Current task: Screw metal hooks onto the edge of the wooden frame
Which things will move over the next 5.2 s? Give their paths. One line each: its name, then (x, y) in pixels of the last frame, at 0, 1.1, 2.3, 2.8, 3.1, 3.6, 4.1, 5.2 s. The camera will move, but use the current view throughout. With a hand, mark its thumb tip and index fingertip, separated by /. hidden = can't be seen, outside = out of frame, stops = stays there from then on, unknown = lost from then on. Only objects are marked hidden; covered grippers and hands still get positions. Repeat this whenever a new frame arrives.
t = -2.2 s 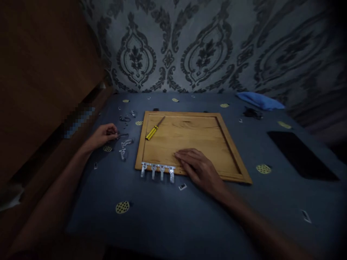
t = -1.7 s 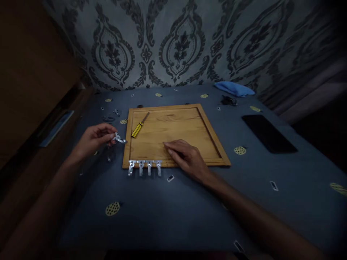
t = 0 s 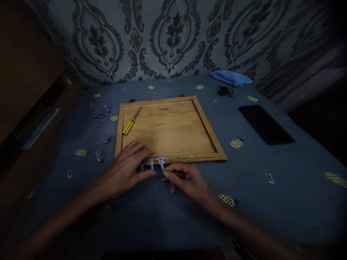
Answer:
left hand: (156, 170)/(155, 158) (164, 176)/(159, 163) (162, 175)/(161, 162) (162, 175)/(162, 162) (161, 174)/(161, 163) (162, 173)/(162, 162) (163, 174)/(162, 162) (164, 178)/(161, 162)
right hand: (160, 173)/(162, 178) (161, 170)/(161, 181) (176, 174)/(162, 167) (176, 175)/(160, 165) (176, 174)/(161, 167) stops

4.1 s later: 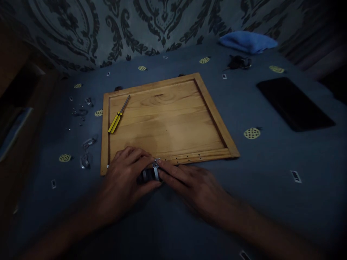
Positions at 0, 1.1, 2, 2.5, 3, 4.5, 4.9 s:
left hand: (158, 178)/(157, 164) (160, 182)/(155, 164) (159, 179)/(157, 165) (158, 179)/(157, 165) (159, 178)/(157, 166) (150, 173)/(151, 160) (108, 144)/(114, 141)

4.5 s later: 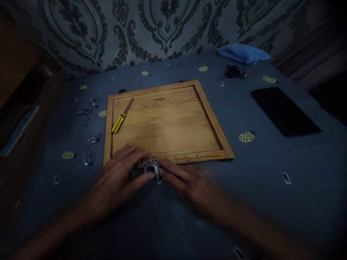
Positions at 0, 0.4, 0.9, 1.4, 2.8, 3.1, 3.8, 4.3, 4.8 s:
silver metal hook: (157, 170) (157, 170) (157, 169) (159, 165) (158, 166) (160, 164) (159, 165) (158, 166) (157, 168)
left hand: (151, 171)/(152, 159) (112, 141)/(118, 139) (93, 132)/(99, 131) (54, 116)/(45, 110) (77, 133)/(77, 125) (76, 135)/(77, 127) (77, 136)/(78, 130) (79, 134)/(80, 128) (98, 139)/(100, 141)
right hand: (172, 176)/(154, 169) (174, 176)/(156, 171) (177, 176)/(155, 170) (176, 168)/(156, 167) (175, 169)/(155, 169) (176, 168)/(157, 168) (178, 168)/(154, 170) (177, 170)/(158, 169) (175, 172)/(154, 170)

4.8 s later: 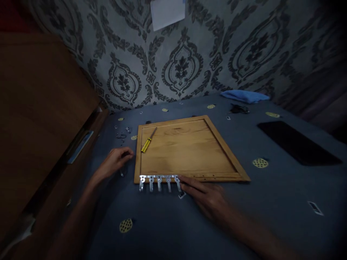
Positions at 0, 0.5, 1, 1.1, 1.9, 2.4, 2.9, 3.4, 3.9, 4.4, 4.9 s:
left hand: (132, 155)/(133, 158) (137, 157)/(139, 159) (136, 159)/(137, 160) (138, 160)/(138, 161) (167, 170)/(166, 174) (176, 173)/(177, 178) (178, 174)/(177, 178) (179, 173)/(179, 177) (180, 175)/(179, 177) (184, 190)/(177, 178) (183, 195)/(175, 179)

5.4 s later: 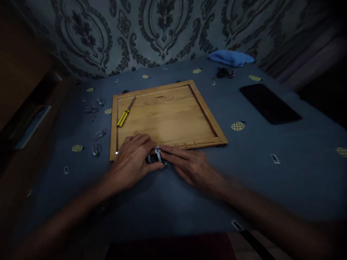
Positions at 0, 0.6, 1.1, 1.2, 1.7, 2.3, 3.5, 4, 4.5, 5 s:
left hand: (163, 163)/(158, 153) (162, 163)/(158, 152) (163, 164)/(159, 152) (163, 164)/(159, 152) (151, 145)/(163, 147) (161, 164)/(160, 134) (162, 161)/(156, 152) stops

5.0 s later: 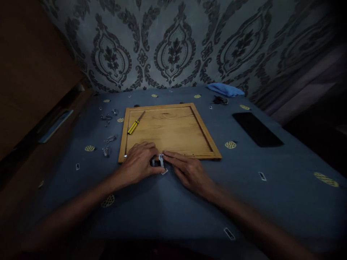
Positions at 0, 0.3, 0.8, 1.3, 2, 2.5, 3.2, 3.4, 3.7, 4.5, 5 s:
yellow-handled screwdriver: (136, 123) (136, 123) (136, 123) (136, 123) (136, 123) (136, 123) (136, 123) (136, 123) (136, 123) (151, 111) (182, 126)
right hand: (174, 165)/(159, 156) (175, 165)/(160, 158) (175, 165)/(160, 157) (175, 166)/(159, 158) (184, 155)/(174, 156) (182, 157)/(172, 158) (179, 155)/(168, 153) (169, 146)/(158, 146) (141, 132)/(139, 127) (145, 115)/(146, 115) (174, 126)/(178, 127)

